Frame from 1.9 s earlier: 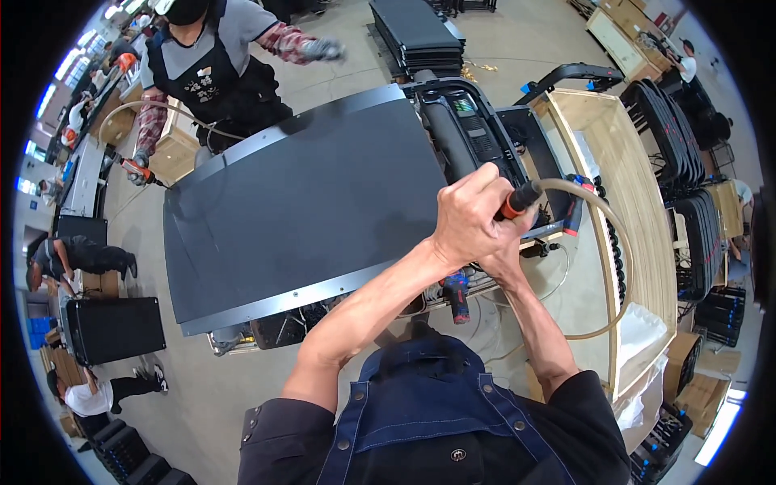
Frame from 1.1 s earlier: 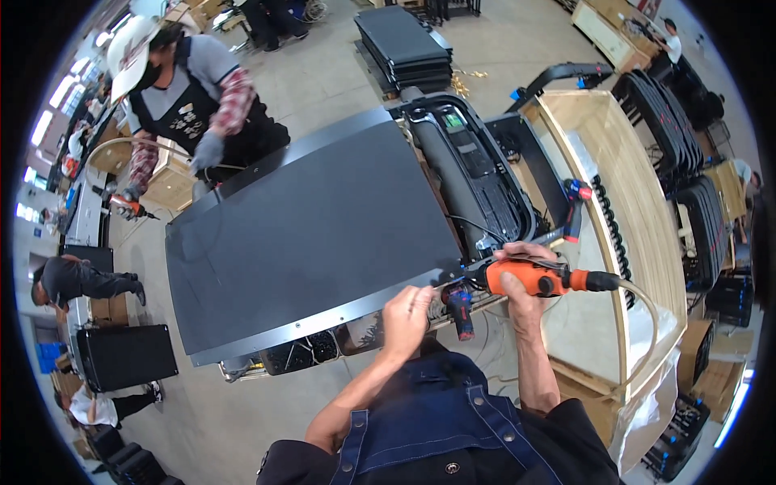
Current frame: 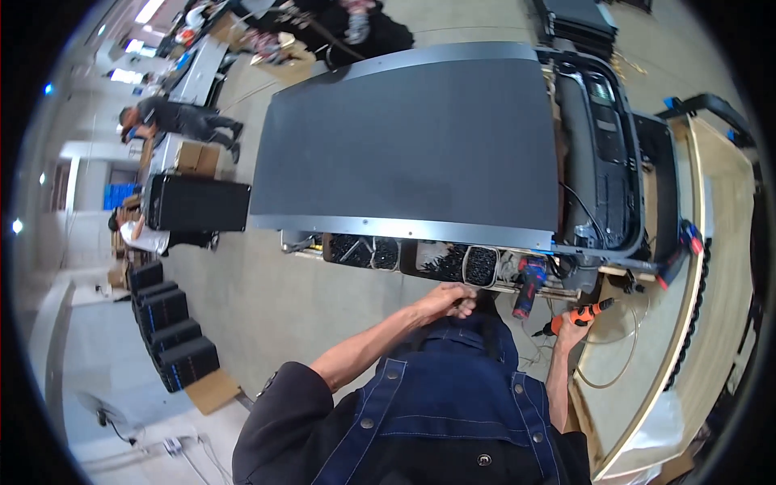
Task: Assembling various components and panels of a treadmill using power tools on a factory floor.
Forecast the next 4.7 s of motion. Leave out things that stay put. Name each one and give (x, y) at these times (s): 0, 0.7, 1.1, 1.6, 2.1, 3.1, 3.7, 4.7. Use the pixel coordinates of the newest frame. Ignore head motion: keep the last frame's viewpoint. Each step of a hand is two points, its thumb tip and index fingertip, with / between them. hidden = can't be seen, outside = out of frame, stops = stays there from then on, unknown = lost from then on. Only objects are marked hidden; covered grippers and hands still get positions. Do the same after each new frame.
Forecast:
black pneumatic screwdriver: hidden hidden hidden hidden hidden hidden (532, 264) (362, 215)
left hand: (468, 290)/(473, 295) (417, 290)/(424, 295) (412, 279)/(419, 279) (406, 291)/(412, 291) (342, 241)/(361, 231) (367, 243)/(387, 246) (502, 312)/(487, 271) (376, 248)/(391, 249)
right hand: (567, 310)/(582, 307) (591, 288)/(593, 281) (585, 295)/(594, 289) (520, 281)/(545, 272) (543, 287)/(556, 285) (630, 280)/(632, 279) (573, 256)/(572, 235) (342, 206)/(366, 178)

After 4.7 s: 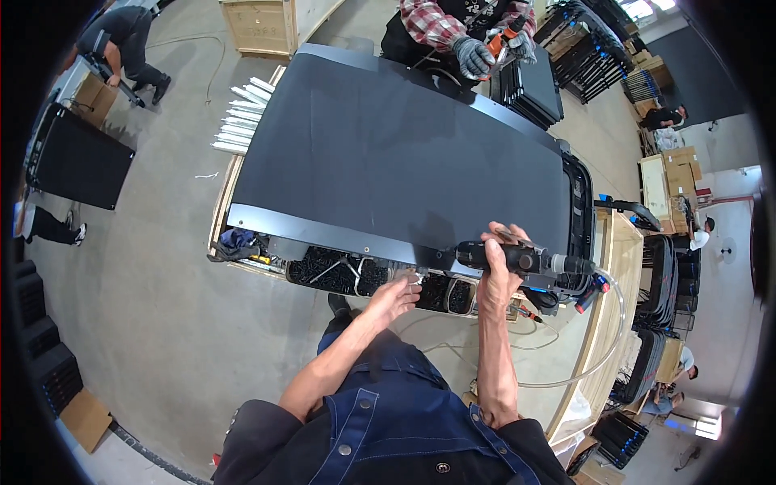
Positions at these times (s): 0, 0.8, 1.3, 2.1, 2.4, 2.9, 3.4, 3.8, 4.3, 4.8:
black pneumatic screwdriver: (515, 258) (500, 253) (496, 253) (502, 253) (501, 248) (502, 247) (501, 241) (536, 254) (514, 304) (520, 375)
small silver wrench: hidden hidden hidden hidden (402, 303) (408, 292) (410, 291) (403, 300) (395, 340) hidden
left hand: (405, 277)/(415, 279) (426, 249)/(432, 255) (429, 251)/(435, 255) (351, 276)/(354, 268) (404, 274)/(409, 271) (433, 249)/(432, 254) (427, 245)/(427, 249) (422, 261)/(418, 268) (433, 308)/(435, 311) (331, 274)/(334, 267)
right hand: (490, 243)/(513, 225) (450, 260)/(472, 234) (454, 256)/(477, 228) (463, 253)/(485, 223) (458, 250)/(481, 219) (459, 254)/(480, 219) (460, 252)/(479, 221) (507, 260)/(528, 225) (510, 303)/(523, 278) (520, 361)/(530, 356)

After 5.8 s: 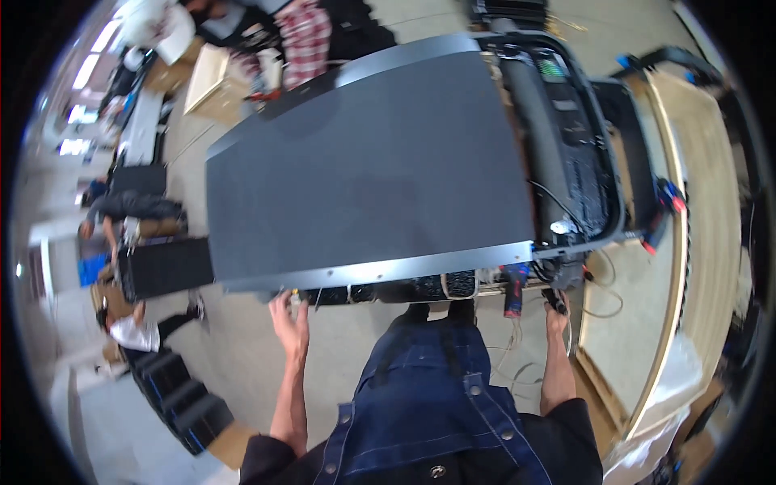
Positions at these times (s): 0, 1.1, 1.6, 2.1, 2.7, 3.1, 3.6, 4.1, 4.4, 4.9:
treadmill deck with black belt: (376, 176) (351, 160) (373, 167) (378, 170) (363, 156) (371, 171) (376, 180) (387, 165) (373, 158) (265, 102)
left hand: (308, 304)/(294, 293) (222, 265)/(218, 265) (216, 253)/(222, 259) (191, 248)/(200, 255) (189, 239)/(198, 248) (200, 247)/(211, 253) (291, 99)/(285, 97) (297, 101)/(284, 83) (255, 100)/(236, 72) unknown
right hand: (549, 302)/(561, 292) (485, 253)/(486, 254) (512, 180)/(523, 183) (543, 162)/(551, 163) (318, 239)/(318, 237) (309, 288)/(320, 279) (329, 273)/(335, 282) (326, 273)/(337, 279) (318, 300)/(330, 299) (285, 394)/(320, 364)

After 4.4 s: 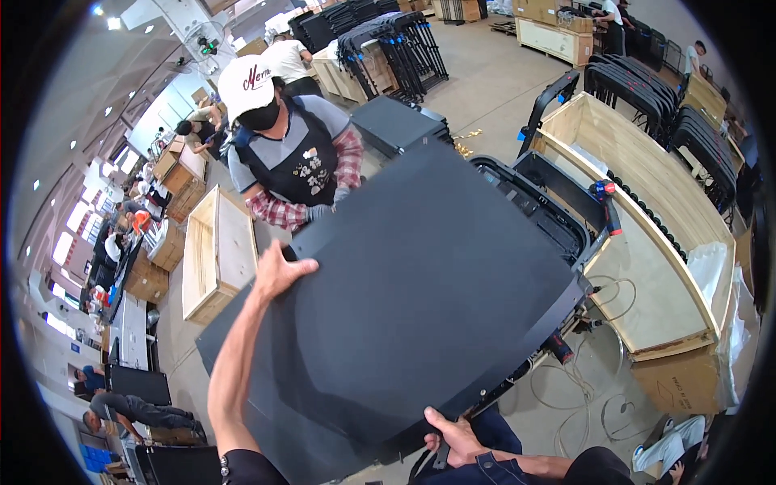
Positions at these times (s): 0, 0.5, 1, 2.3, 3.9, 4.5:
treadmill deck with black belt: (400, 309) (248, 416) (204, 434) (363, 354) (354, 354) (401, 332)
black metal support bar: hidden hidden hidden (310, 313) (311, 305) (578, 392)
left hand: (314, 266)/(282, 248) (37, 320)/(36, 276) outside (462, 402)/(483, 397) (432, 391)/(443, 396) (412, 389)/(427, 381)
right hand: (427, 412)/(432, 413) (494, 396)/(500, 368) unknown

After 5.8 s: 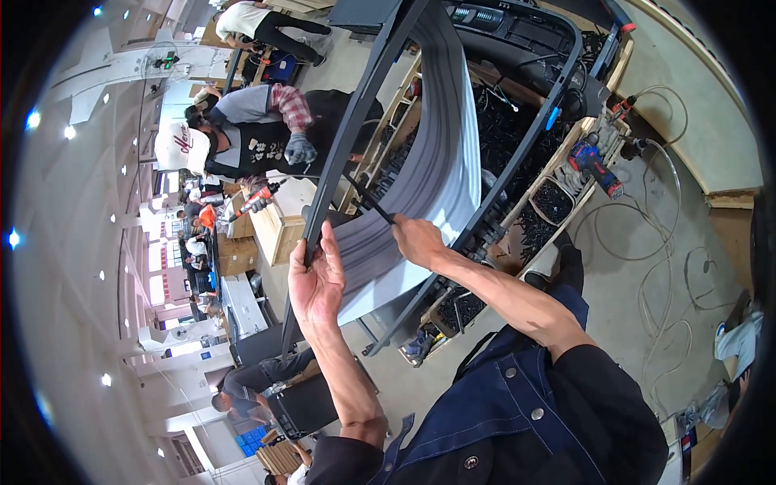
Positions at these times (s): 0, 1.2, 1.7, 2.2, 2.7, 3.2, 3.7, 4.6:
treadmill deck with black belt: (364, 158) (400, 172) (415, 170) (415, 195) (421, 195) (420, 186) (423, 184) (426, 180)
left hand: (298, 244)/(316, 223) (346, 254)/(359, 244) (379, 254)/(395, 243) (425, 265)/(442, 262) (394, 319)/(407, 305) (407, 308)/(409, 298) (409, 309)/(410, 296) (381, 319)/(398, 310)
right hand: (396, 233)/(397, 225) (409, 229)/(405, 216) (432, 225)/(429, 214) (526, 55)/(530, 52) (531, 68)/(532, 54) (548, 69)/(541, 54) (558, 68)/(545, 57) (530, 67)/(539, 70)

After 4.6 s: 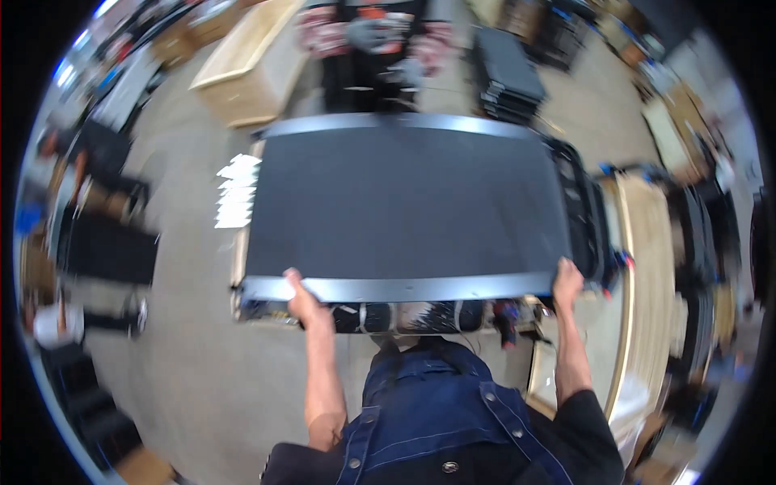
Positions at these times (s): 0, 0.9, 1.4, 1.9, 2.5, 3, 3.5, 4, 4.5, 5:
black pneumatic screwdriver: (532, 334) (532, 334) (532, 334) (525, 344) (576, 378) (581, 389) (629, 396) (581, 378) (563, 313) (542, 296)
left hand: (286, 275)/(299, 278) (330, 301)/(343, 311) (375, 400)/(363, 408) (398, 369)/(387, 375) (328, 330)/(323, 329) (329, 310)/(324, 305) (326, 313)/(323, 306) (315, 311)/(316, 303) (412, 321)/(416, 312) (451, 332)/(458, 325)
right hand: (560, 258)/(557, 262) (525, 329)/(529, 323) (543, 332)/(541, 331) (527, 343)/(527, 336) (599, 366)/(586, 363) (598, 373)/(592, 363) (654, 402)/(651, 369) (587, 373)/(612, 337) (570, 305)/(575, 270) (550, 281)/(547, 257)

